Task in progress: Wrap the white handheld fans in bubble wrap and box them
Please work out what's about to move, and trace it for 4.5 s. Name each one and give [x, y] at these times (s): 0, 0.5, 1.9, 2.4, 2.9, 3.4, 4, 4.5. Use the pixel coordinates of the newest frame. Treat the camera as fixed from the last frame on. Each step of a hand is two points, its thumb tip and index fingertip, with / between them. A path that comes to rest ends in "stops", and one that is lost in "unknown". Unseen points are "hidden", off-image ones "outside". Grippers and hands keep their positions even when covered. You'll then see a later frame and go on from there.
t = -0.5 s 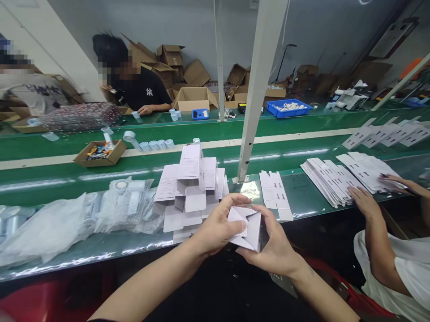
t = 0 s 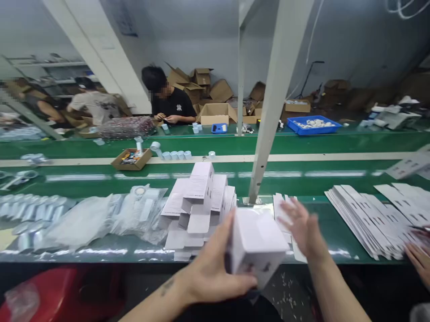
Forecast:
white product box: [257, 245] [177, 192] [177, 212] stops
white product box: [297, 240] hidden outside outside outside outside outside outside
left hand: [241, 273]/[226, 204] [176, 177]/[162, 170] outside outside outside outside outside [14, 216]/[54, 198]

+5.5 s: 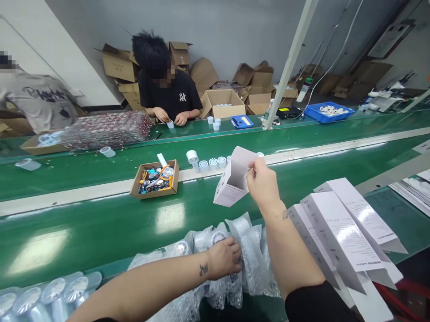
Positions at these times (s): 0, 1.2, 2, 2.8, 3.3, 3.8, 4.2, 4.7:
white product box: [234, 179] [236, 189] [247, 185] [259, 179] stops
bubble-wrapped white fan: [222, 250] [240, 185] hidden hidden hidden hidden hidden hidden
left hand: [242, 265]/[240, 274] [242, 192]/[232, 188] outside outside outside outside outside outside
right hand: [250, 173]/[245, 165] [244, 200]/[244, 184] [217, 222]/[220, 207] outside outside outside outside unknown

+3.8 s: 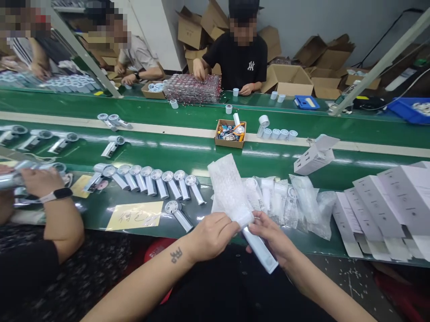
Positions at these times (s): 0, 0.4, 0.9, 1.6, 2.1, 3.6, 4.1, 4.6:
white product box: [386, 204] [386, 204] [386, 204] [386, 204] [337, 165] hidden [341, 157] [341, 157]
white handheld fan: [255, 240] [272, 244] [295, 229] [332, 206] [267, 149] hidden hidden hidden
bubble wrap bag: [228, 188] [255, 197] [274, 218] [322, 207] [260, 150] hidden hidden hidden
white handheld fan: hidden hidden hidden hidden hidden [187, 208] [240, 202] [282, 245]
bubble wrap bag: hidden hidden hidden hidden hidden [226, 199] [223, 202] [241, 204]
left hand: [237, 231]/[241, 232] [258, 236]/[265, 235] [302, 224]/[297, 220] [334, 209]/[330, 203] [260, 142]/[254, 139] [202, 198]/[197, 206] [234, 213]/[235, 225] [248, 211]/[249, 217]
right hand: [247, 227]/[249, 216] [266, 221]/[270, 227] unknown

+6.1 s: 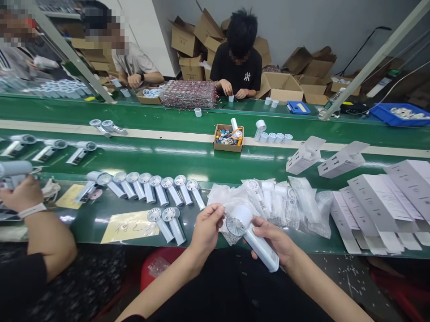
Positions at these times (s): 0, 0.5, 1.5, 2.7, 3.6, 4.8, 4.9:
white product box: [413, 185] [413, 185] [413, 185] [413, 185] [413, 185] [405, 168] [352, 144]
white handheld fan: [251, 237] [263, 248] [278, 257] [298, 246] [341, 235] [288, 152] [283, 140]
bubble wrap bag: [226, 206] [235, 195] [251, 213] [263, 216] [321, 203] [273, 153] [270, 143]
left hand: [228, 210]/[228, 215] [240, 224]/[244, 230] [261, 205]/[254, 206] [273, 227]/[283, 226] [331, 215]/[324, 209] [277, 138]/[279, 135] [273, 130]/[274, 127]
right hand: [252, 230]/[244, 221] [259, 235]/[253, 218] [281, 251]/[269, 222] [299, 238]/[290, 221] [346, 228]/[352, 238] [429, 179]/outside [349, 155]/[356, 157]

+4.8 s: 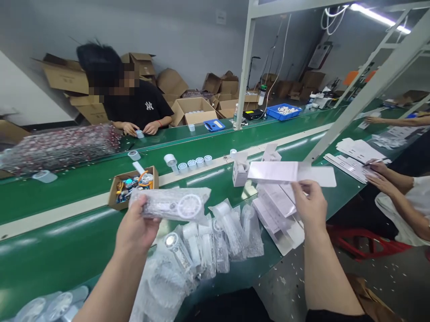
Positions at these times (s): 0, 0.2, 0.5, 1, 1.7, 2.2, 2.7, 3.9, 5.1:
white product box: [275, 199] [275, 199] [275, 199] [275, 199] [275, 199] [275, 199] [269, 211] [196, 184] [211, 186]
white product box: [279, 173] [239, 164] [211, 184] [210, 178] [208, 174] [233, 173] stops
white product box: hidden [288, 188] [288, 188] [288, 188] [288, 188] [288, 188] [288, 188] [288, 188] [281, 208]
white handheld fan: [173, 207] [168, 191] [197, 173] [207, 167] hidden hidden hidden hidden hidden
bubble wrap bag: [171, 205] [166, 191] [193, 173] [207, 166] hidden hidden hidden hidden hidden
bubble-wrapped white fan: [230, 228] [230, 228] [230, 228] [230, 228] [230, 228] [226, 220] [213, 197] [193, 181] hidden
bubble-wrapped white fan: [251, 230] [251, 230] [251, 230] [251, 230] [251, 230] [251, 230] [251, 230] [251, 230] [255, 241]
left hand: [150, 197]/[149, 194] [147, 187]/[145, 184] [184, 169]/[179, 170] [207, 162]/[204, 161] unknown
right hand: [289, 183]/[295, 184] [237, 178]/[245, 178] [209, 189]/[209, 182] [212, 187]/[212, 173] [214, 182]/[209, 169] [253, 197]/[260, 192] [262, 219]/[267, 221] [206, 190]/[203, 177] [287, 216]/[286, 212]

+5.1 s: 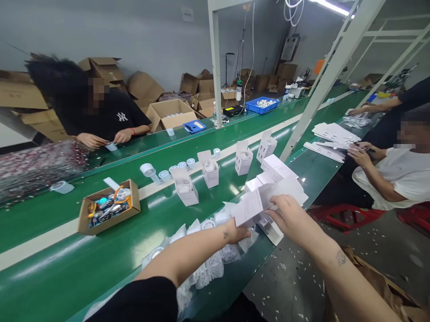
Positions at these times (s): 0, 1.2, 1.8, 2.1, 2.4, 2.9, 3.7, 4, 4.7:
white product box: [262, 202] [178, 321] [201, 317] [205, 312] [192, 312] [156, 248] [168, 200] stops
white product box: hidden [251, 228] [251, 228] [251, 228] [251, 228] [258, 221] [275, 209] [238, 218] [227, 235]
bubble-wrapped white fan: [246, 238] outside [185, 286] [202, 287] [200, 305] hidden hidden hidden hidden
bubble-wrapped white fan: [225, 242] [225, 242] [225, 242] [225, 242] [225, 242] [225, 242] [227, 233] [186, 212] [221, 222]
left hand: [249, 234]/[250, 227] outside [172, 304]/[174, 292] outside/[193, 312] outside [162, 255]/[165, 246] [234, 248]/[236, 250] [195, 208]/[189, 200] [227, 225]/[222, 224]
right hand: [269, 210]/[268, 205] outside outside/[197, 302] outside/[196, 296] outside/[194, 314] [265, 216]/[274, 215] [279, 226]/[286, 225] [246, 235]/[241, 221] [231, 249]/[232, 234]

